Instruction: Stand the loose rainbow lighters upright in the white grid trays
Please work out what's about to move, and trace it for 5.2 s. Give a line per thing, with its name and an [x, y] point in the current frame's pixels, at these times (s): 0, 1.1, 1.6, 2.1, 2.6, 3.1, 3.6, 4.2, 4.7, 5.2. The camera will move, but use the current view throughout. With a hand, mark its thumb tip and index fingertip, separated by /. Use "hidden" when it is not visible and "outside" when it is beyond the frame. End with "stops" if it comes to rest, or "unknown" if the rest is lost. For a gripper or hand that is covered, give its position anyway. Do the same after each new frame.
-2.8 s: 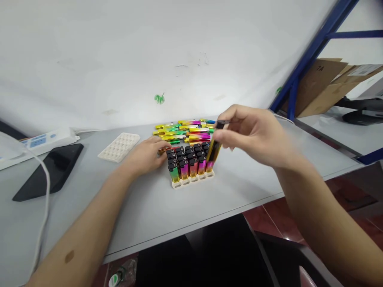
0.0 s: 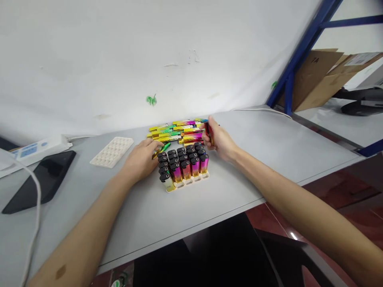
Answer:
red and gold lighter: [210, 133] [215, 133] [212, 125] [184, 176] [177, 179] stops
green and gold lighter: [163, 150] [163, 151] [164, 151] [166, 149] [168, 147] [169, 144] [173, 133] [211, 126] [210, 128] [208, 129]
left hand: [155, 159]/[163, 148] [157, 158]/[163, 146] [158, 158]/[163, 150] [155, 157]/[163, 149] [157, 156]/[165, 147] [164, 151]/[168, 145] [167, 142]/[169, 137] [175, 157]/[185, 147] [170, 153]/[171, 155] [168, 155]/[173, 151]
right hand: [205, 115]/[204, 131] [211, 120]/[214, 133] [208, 125]/[209, 129] [185, 182]/[184, 171] [178, 183]/[178, 175] [183, 149]/[188, 155] [175, 130]/[178, 130] [211, 110]/[205, 122] [208, 118]/[211, 133] [206, 117]/[208, 135]

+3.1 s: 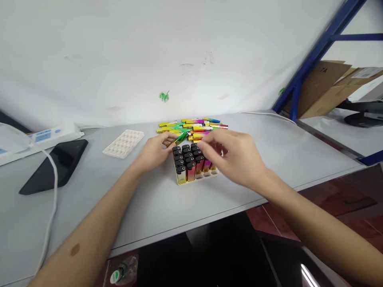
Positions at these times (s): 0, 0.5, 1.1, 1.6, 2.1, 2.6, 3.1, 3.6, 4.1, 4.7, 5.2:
green and gold lighter: [179, 140] [185, 128] [221, 125] [221, 126] [219, 128] [218, 128] [227, 133] [200, 169] stops
red and gold lighter: hidden hidden hidden hidden hidden [181, 144] [178, 144] [178, 145] [178, 145] [181, 129] [220, 120]
left hand: [175, 146]/[179, 140] [180, 136]/[180, 132] [184, 153]/[193, 143] [180, 148]/[180, 150] [178, 150]/[182, 147] [172, 151]/[176, 150] [171, 151]/[177, 146] [169, 151]/[176, 145] [171, 150]/[175, 149] [178, 132]/[179, 130] [177, 145]/[182, 137]
right hand: [201, 142]/[203, 149] [189, 125]/[191, 126] [223, 109]/[216, 120] [219, 117]/[221, 131] [218, 116]/[218, 133] [220, 115]/[213, 128] [230, 127]/[233, 119] [203, 172]/[203, 166] [206, 169]/[205, 164] [195, 126]/[195, 123] [215, 112]/[220, 115]

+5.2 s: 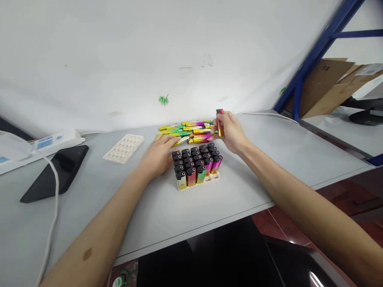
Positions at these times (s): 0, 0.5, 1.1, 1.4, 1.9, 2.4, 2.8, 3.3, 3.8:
red and gold lighter: [220, 123] [217, 136] [223, 132] [223, 132] [222, 132] [220, 136] [232, 157] [212, 170] [210, 172]
left hand: [177, 149]/[182, 140] [169, 155]/[176, 147] [170, 154]/[176, 149] [169, 155]/[176, 149] [167, 155]/[173, 146] [170, 144]/[171, 144] [171, 142]/[172, 142] [171, 145]/[174, 146] [173, 145]/[176, 147]
right hand: [214, 115]/[220, 118] [212, 128]/[214, 131] [220, 123]/[224, 135] [222, 122]/[223, 135] [221, 122]/[222, 136] [216, 129]/[217, 135] [237, 150]/[231, 137] [202, 176]/[218, 167] [207, 166]/[216, 158]

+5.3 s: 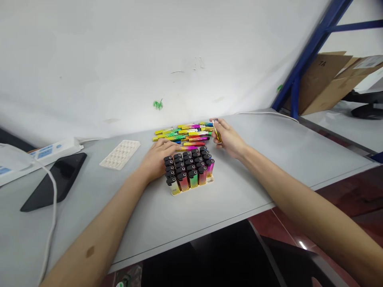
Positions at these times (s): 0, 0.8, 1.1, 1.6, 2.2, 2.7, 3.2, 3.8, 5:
silver and gold lighter: [174, 186] [174, 186] [174, 186] [174, 186] [174, 186] [174, 186] [174, 186] [170, 181] [105, 145]
red and gold lighter: [183, 182] [183, 182] [183, 182] [183, 182] [183, 182] [183, 182] [183, 182] [181, 178] [115, 144]
green and gold lighter: [193, 179] [193, 179] [193, 179] [193, 179] [193, 179] [193, 179] [193, 179] [191, 179] [123, 142]
red and gold lighter: [202, 176] [202, 176] [202, 176] [202, 176] [202, 176] [202, 176] [202, 176] [201, 175] [131, 140]
silver and gold lighter: [217, 132] [218, 132] [218, 132] [218, 138] [213, 171] [212, 174] [212, 174] [211, 173] [139, 137]
white grid tray of lighters: [190, 178] [190, 178] [190, 178] [190, 178] [190, 178] [190, 178] [190, 178] [189, 176] [127, 147]
white grid tray: [120, 154] [121, 150] [121, 150] [124, 151] [128, 149] [134, 132] [200, 121] [218, 129] [209, 141]
left hand: [178, 156]/[183, 152] [137, 146]/[121, 143] [135, 150]/[117, 148] [139, 151]/[119, 148] [142, 150]/[123, 147] [145, 136]/[123, 126] [200, 143]/[184, 102] [187, 183]/[171, 151] [144, 138]/[121, 129]
right hand: [212, 121]/[209, 122] [215, 120]/[217, 136] [215, 125]/[218, 136] [213, 131]/[213, 135] [211, 175]/[218, 164] [216, 158]/[223, 154] [211, 117]/[213, 107] [225, 127]/[226, 121] [215, 136]/[214, 126]

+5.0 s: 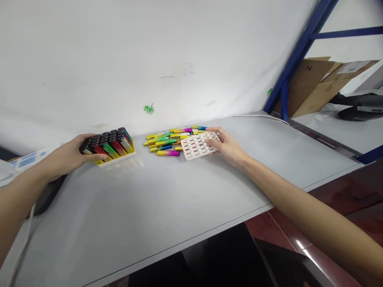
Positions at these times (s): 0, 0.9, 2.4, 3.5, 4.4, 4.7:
white grid tray: [200, 145] [180, 174] [178, 171] [182, 171] [192, 172] [200, 175]
magenta and gold lighter: [168, 153] [171, 154] [200, 142] [202, 144] [180, 152] [175, 162]
left hand: [132, 145]/[108, 135] [165, 155]/[171, 152] [180, 164]/[180, 163] [187, 172]/[187, 162] [185, 191]/[175, 170] [194, 193]/[179, 174]
right hand: [205, 141]/[205, 131] [199, 155]/[199, 155] [194, 134]/[197, 142] [198, 132]/[203, 148] [184, 151]/[182, 149] [181, 161]/[179, 157]

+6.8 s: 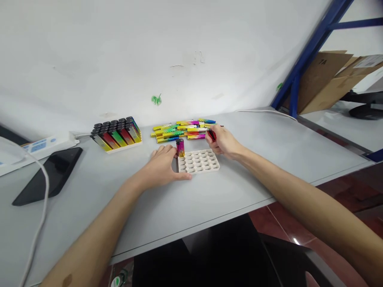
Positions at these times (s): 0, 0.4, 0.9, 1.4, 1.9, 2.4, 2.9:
red and gold lighter: [212, 136] [212, 135] [214, 132] [194, 146] stops
right hand: [207, 127]/[214, 140] [207, 125]/[214, 139] [211, 120]/[209, 135] [192, 145]/[193, 143] [190, 148]/[193, 144] [197, 137]/[199, 145] [204, 141]/[207, 137]

